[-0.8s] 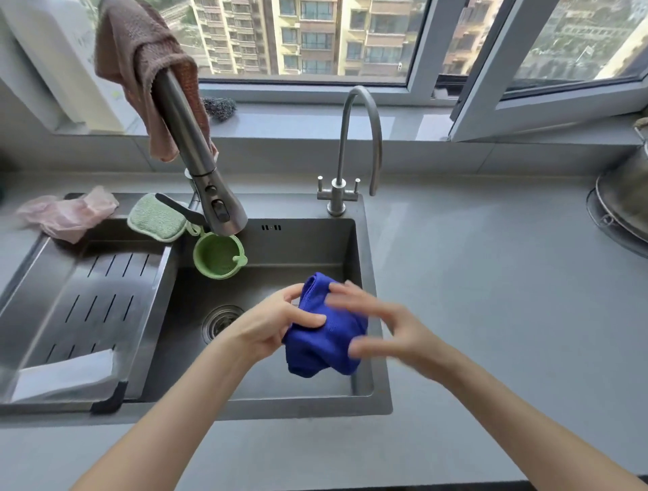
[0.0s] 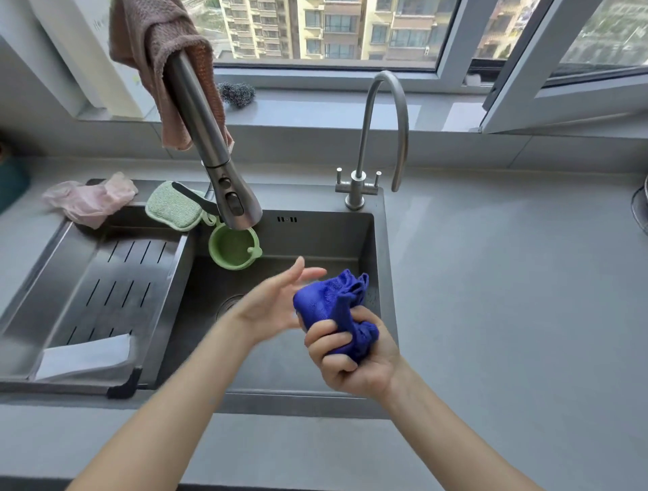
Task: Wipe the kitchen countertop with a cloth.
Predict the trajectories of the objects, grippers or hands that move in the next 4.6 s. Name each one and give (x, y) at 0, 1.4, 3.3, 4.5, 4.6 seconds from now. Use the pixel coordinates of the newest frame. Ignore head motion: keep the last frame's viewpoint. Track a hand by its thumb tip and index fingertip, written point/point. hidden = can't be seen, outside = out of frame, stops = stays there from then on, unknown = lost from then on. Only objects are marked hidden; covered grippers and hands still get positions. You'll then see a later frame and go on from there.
blue cloth: hidden (335, 306) (340, 311) (441, 292) (503, 278)
left hand: (315, 259)/(327, 276) (333, 240)/(341, 275) (362, 247)/(347, 276) (423, 283)/(414, 283) (471, 260)/(466, 283)

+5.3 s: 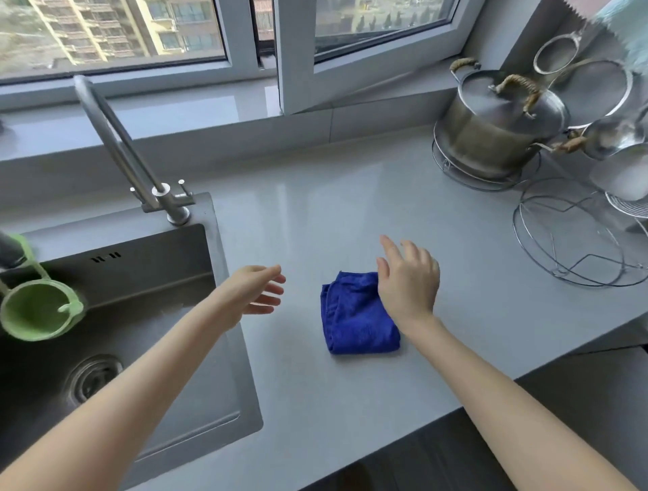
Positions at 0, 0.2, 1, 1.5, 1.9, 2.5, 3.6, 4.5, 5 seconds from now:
blue cloth: (358, 313) (357, 312) (419, 289) (312, 260) (331, 170) (292, 252) (296, 423) (407, 345) (277, 275)
left hand: (280, 267)/(285, 285) (290, 268)/(294, 276) (297, 229)/(303, 230) (232, 208)/(239, 205) (183, 248)/(194, 244) (190, 279)/(218, 284) (69, 433)/(95, 431) (119, 388)/(130, 387) (170, 279)/(179, 278)
right hand: (380, 263)/(383, 245) (313, 316)/(331, 287) (399, 293)/(389, 269) (306, 272)/(285, 259) (310, 166)/(323, 152) (290, 267)/(266, 259) (260, 423)/(282, 386) (380, 347)/(378, 317) (267, 292)/(248, 280)

